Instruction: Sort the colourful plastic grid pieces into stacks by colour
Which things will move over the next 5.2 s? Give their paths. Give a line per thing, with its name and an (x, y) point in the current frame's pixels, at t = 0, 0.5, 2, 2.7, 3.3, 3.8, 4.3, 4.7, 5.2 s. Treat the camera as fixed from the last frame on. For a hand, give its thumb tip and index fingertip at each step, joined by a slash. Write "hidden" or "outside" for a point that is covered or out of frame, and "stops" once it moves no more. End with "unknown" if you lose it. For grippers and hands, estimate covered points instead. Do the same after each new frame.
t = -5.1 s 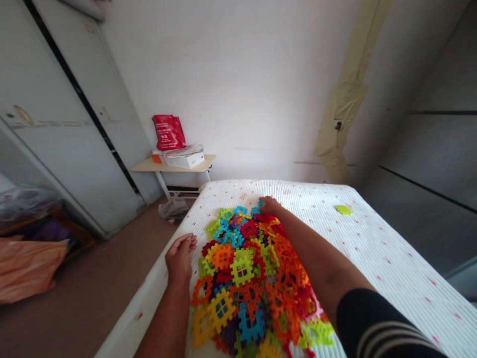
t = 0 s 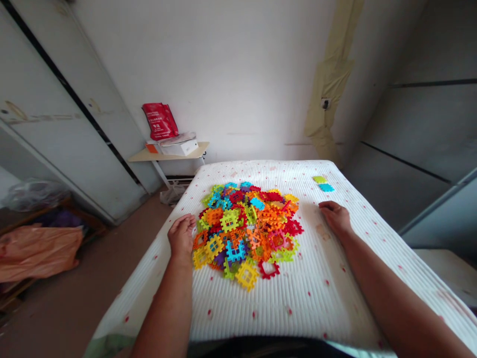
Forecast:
solid light blue plastic tile: (257, 203) (257, 203) (257, 203) (257, 203) (257, 203) (257, 203) (257, 203) (268, 201) (273, 199)
left hand: (190, 218)/(189, 216) (191, 218)/(188, 216) (191, 218)/(188, 216) (192, 218)/(190, 216) (192, 218)/(190, 216) (193, 218)/(191, 216) (197, 217)/(196, 215) (200, 217)/(200, 214) (203, 218)/(204, 217)
right hand: (323, 208)/(319, 206) (323, 209)/(316, 206) (271, 253)/(267, 250) (269, 242)/(262, 231) (282, 226)/(279, 216) (266, 221)/(265, 207) (242, 250)/(233, 227) (243, 230)/(238, 211) (262, 214)/(257, 201)

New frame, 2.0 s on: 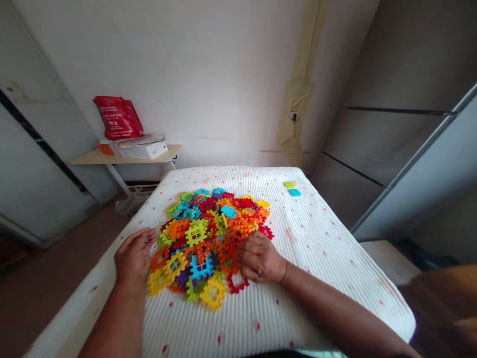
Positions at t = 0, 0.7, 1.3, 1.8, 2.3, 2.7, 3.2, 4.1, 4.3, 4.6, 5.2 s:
solid light blue plastic tile: (229, 212) (229, 212) (229, 212) (229, 212) (229, 212) (240, 209) (243, 208) (250, 204) stops
pile of colourful plastic grid pieces: (209, 242) (212, 241) (215, 241) (215, 241) (214, 242) (216, 242) (221, 242) stops
left hand: (150, 233)/(148, 231) (151, 233)/(149, 230) (151, 233)/(150, 230) (153, 233)/(151, 230) (158, 231)/(158, 228) (163, 232)/(163, 227) (166, 232)/(168, 231) (176, 232)/(179, 230) (173, 232)/(177, 233) (166, 232)/(171, 233) (155, 230)/(158, 224)
right hand: (240, 265)/(237, 262) (240, 253)/(233, 242) (254, 235)/(252, 224) (237, 230)/(238, 215) (210, 266)/(201, 240) (213, 242)/(208, 221) (234, 223)/(230, 209) (198, 246)/(199, 233) (217, 232)/(216, 226) (226, 218)/(227, 218) (214, 235)/(213, 227)

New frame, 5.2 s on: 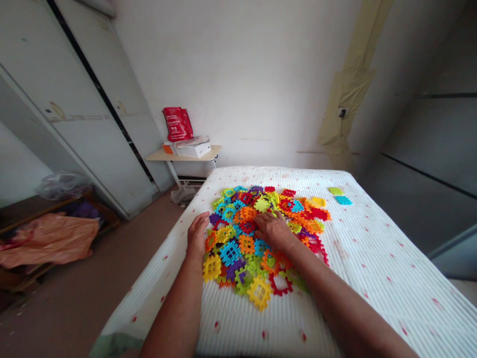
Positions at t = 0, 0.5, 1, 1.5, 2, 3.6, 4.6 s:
right hand: (256, 232)/(254, 224) (256, 232)/(255, 230) (257, 233)/(258, 219) (260, 235)/(262, 230) (298, 224)/(295, 221) (298, 226)/(295, 216) (301, 223)/(298, 215)

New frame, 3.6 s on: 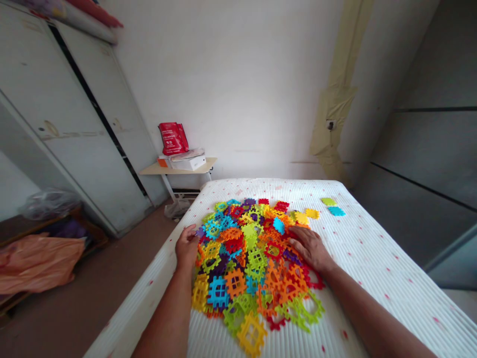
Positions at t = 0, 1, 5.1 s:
solid purple plastic tile: hidden (206, 228) (340, 219)
right hand: (292, 241)/(288, 230) (294, 238)/(291, 229) (341, 223)/(343, 221)

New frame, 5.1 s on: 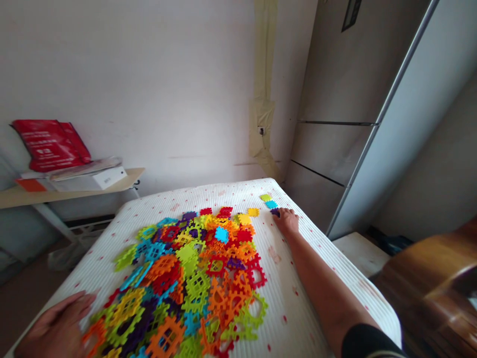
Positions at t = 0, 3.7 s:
solid yellow plastic tile: (253, 212) (284, 221)

